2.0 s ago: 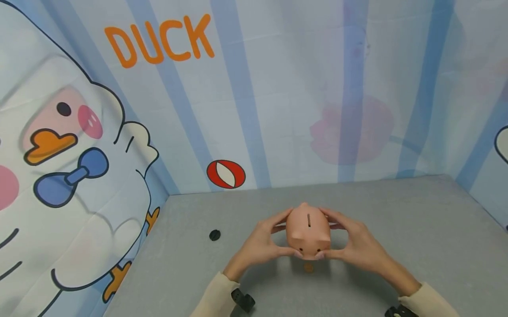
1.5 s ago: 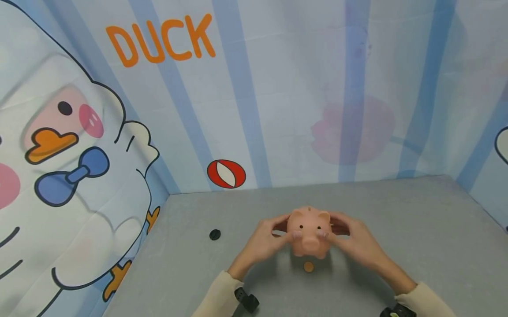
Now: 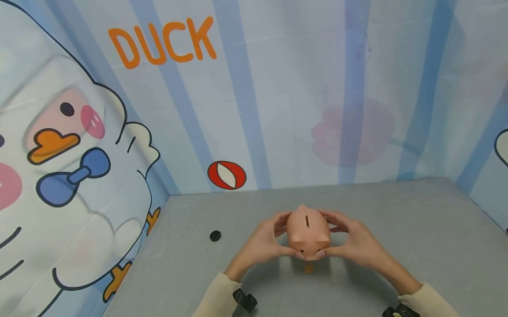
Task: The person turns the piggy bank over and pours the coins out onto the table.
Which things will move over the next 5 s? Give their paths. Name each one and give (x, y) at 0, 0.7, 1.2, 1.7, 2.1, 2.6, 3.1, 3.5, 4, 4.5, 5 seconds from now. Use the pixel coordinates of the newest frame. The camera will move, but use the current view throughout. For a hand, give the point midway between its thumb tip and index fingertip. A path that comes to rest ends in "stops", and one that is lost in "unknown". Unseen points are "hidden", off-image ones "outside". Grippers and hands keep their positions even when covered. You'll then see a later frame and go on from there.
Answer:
left hand: (294, 226) (292, 222) (293, 224) (295, 219) (296, 215) (297, 218) (296, 225) (294, 225) stops
right hand: (311, 225) (316, 222) (314, 224) (315, 219) (314, 212) (313, 214) (314, 223) stops

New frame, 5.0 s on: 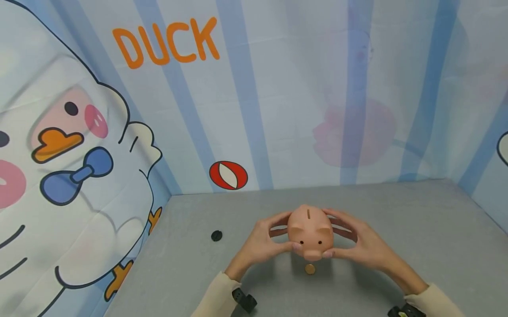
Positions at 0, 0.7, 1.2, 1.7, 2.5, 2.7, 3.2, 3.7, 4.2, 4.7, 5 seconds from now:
pink piggy bank: (310, 232) (313, 221) (312, 220) (311, 228) (310, 224) (310, 226) (310, 225) (310, 222) (311, 223) (310, 226) (310, 227)
right hand: (317, 224) (320, 212) (319, 210) (319, 218) (320, 222) (320, 222) (319, 219) (319, 213) (318, 214) (317, 215) (318, 218)

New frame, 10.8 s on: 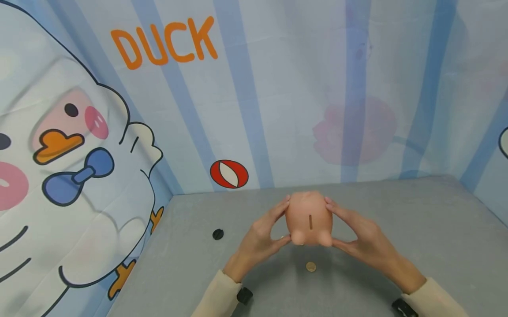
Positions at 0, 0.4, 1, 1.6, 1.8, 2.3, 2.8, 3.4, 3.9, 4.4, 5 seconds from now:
pink piggy bank: (309, 217) (308, 218) (311, 225) (312, 227) (313, 226) (311, 230) (311, 223) (311, 225) stops
left hand: (288, 216) (287, 217) (294, 219) (296, 216) (297, 216) (295, 222) (292, 220) (294, 221) stops

